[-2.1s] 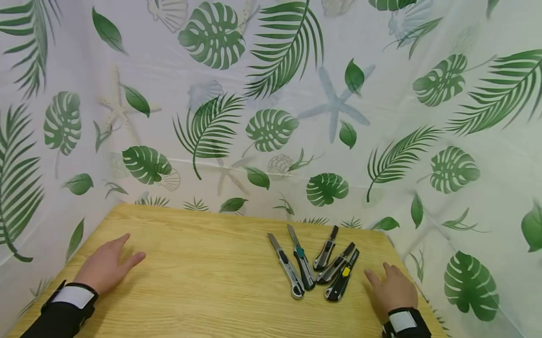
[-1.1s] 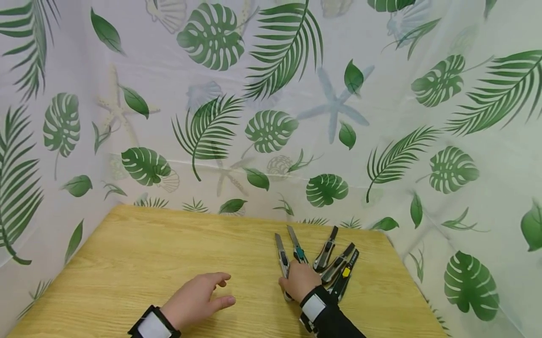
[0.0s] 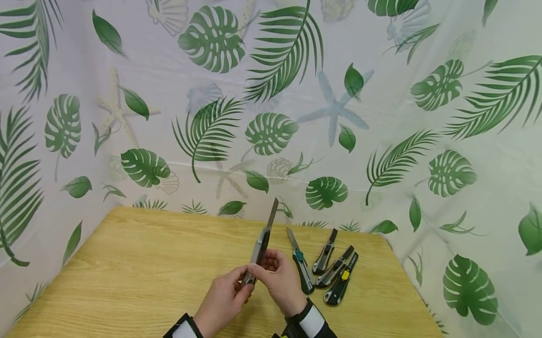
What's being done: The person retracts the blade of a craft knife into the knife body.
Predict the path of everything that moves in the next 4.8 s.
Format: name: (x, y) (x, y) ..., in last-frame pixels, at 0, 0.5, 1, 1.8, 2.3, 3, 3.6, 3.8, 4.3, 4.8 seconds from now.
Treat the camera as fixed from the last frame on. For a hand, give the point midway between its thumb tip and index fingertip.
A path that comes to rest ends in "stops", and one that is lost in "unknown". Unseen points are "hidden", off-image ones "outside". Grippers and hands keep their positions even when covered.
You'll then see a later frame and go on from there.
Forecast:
silver craft knife: (259, 251) (261, 263) (258, 266) (259, 271) (259, 269) (254, 271) (252, 271) (248, 266) (255, 272) (255, 279)
left hand: (265, 266) (264, 272) (262, 275) (266, 279) (268, 278) (264, 274) (263, 270) (260, 265) (259, 272) (253, 277)
right hand: (265, 249) (266, 242) (265, 240) (269, 239) (265, 240) (259, 242) (256, 248) (251, 256) (260, 260) (261, 268)

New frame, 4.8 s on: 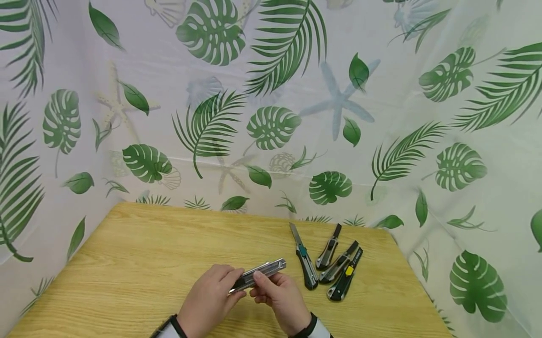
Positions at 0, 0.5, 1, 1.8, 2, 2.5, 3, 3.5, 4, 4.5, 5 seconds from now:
silver craft knife: (257, 276) (193, 237) (181, 233) (177, 240) stops
craft knife with teal slider: (304, 260) (304, 260) (304, 260) (300, 250) (299, 249) (265, 234) (267, 229) (269, 237) (268, 239) (266, 241) (263, 240)
left hand: (255, 273) (207, 237) (192, 241) (251, 245) (260, 258) (264, 250) (266, 246) (274, 260) (273, 261) (272, 259) (270, 256)
right hand: (263, 264) (274, 270) (280, 272) (307, 254) (305, 255) (271, 227) (275, 216) (275, 212) (273, 215) (271, 217) (266, 222)

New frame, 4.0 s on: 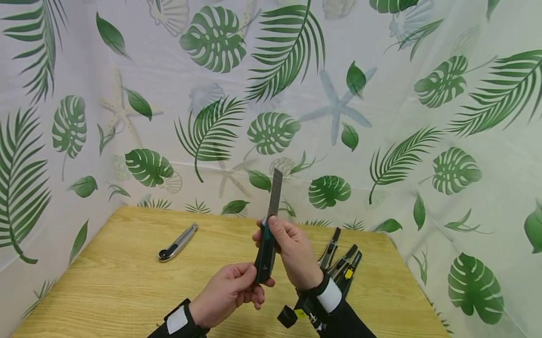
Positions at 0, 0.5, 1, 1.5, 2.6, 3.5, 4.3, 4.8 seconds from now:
craft knife with teal slider: (268, 239) (267, 242) (264, 240) (256, 233) (259, 257) (215, 239) (209, 241) (209, 241)
left hand: (273, 262) (272, 261) (270, 258) (265, 250) (264, 268) (223, 248) (235, 242) (250, 267)
right hand: (273, 217) (271, 219) (266, 224) (256, 237) (264, 254) (273, 271) (292, 256) (329, 248)

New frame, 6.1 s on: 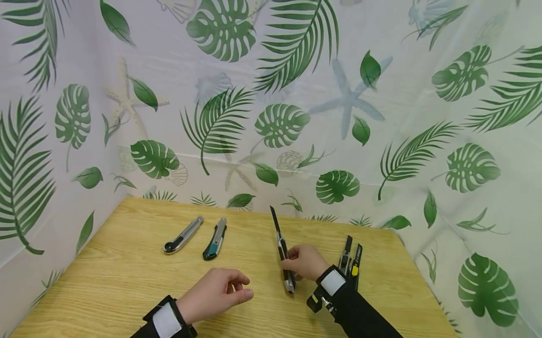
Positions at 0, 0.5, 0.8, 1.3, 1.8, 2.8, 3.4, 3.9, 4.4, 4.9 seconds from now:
black and silver craft knife: (284, 256) (268, 236) (267, 241) (275, 242) (274, 240) (269, 241) (268, 242) (271, 254) (266, 247) (250, 235)
left hand: (263, 276) (272, 256) (271, 257) (277, 260) (279, 257) (276, 255) (273, 255) (275, 262) (271, 258) (260, 245)
right hand: (291, 256) (271, 238) (274, 235) (281, 219) (278, 219) (268, 235) (266, 242) (276, 245) (280, 249) (293, 256)

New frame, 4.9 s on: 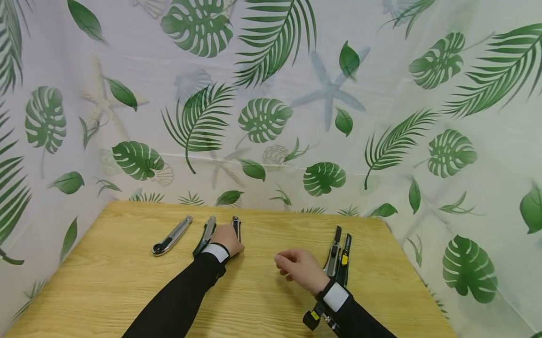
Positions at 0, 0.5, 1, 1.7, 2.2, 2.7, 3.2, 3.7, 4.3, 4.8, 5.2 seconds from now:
black and silver craft knife: (334, 255) (334, 255) (330, 258) (321, 250) (304, 256) (261, 239) (257, 242) (259, 242) (260, 243) (259, 243) (257, 246)
left hand: (250, 241) (251, 241) (256, 255) (265, 269) (269, 274) (269, 260) stops
right hand: (283, 249) (296, 244) (336, 248) (327, 250) (308, 248) (268, 229) (267, 222) (267, 220) (266, 221) (264, 223) (261, 224)

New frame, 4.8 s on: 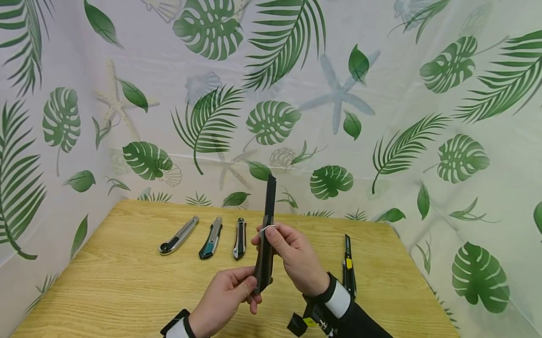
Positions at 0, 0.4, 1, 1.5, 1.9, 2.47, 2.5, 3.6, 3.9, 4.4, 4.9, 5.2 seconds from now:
black and silver craft knife: (266, 245) (263, 247) (257, 248) (252, 244) (260, 240) (268, 246) (269, 244) (276, 241) stops
black craft knife with yellow slider: (349, 269) (349, 269) (349, 269) (349, 269) (349, 269) (349, 269) (349, 269) (349, 269) (349, 269) (343, 267) (310, 263) (274, 259)
left hand: (272, 264) (272, 263) (269, 260) (265, 256) (264, 253) (269, 263) (270, 263) (273, 281) (273, 284) (271, 283) (275, 281) (281, 266)
right hand: (271, 225) (268, 226) (265, 229) (261, 237) (261, 242) (275, 240) (276, 238) (301, 235) (341, 242) (346, 256) (315, 241) (284, 230)

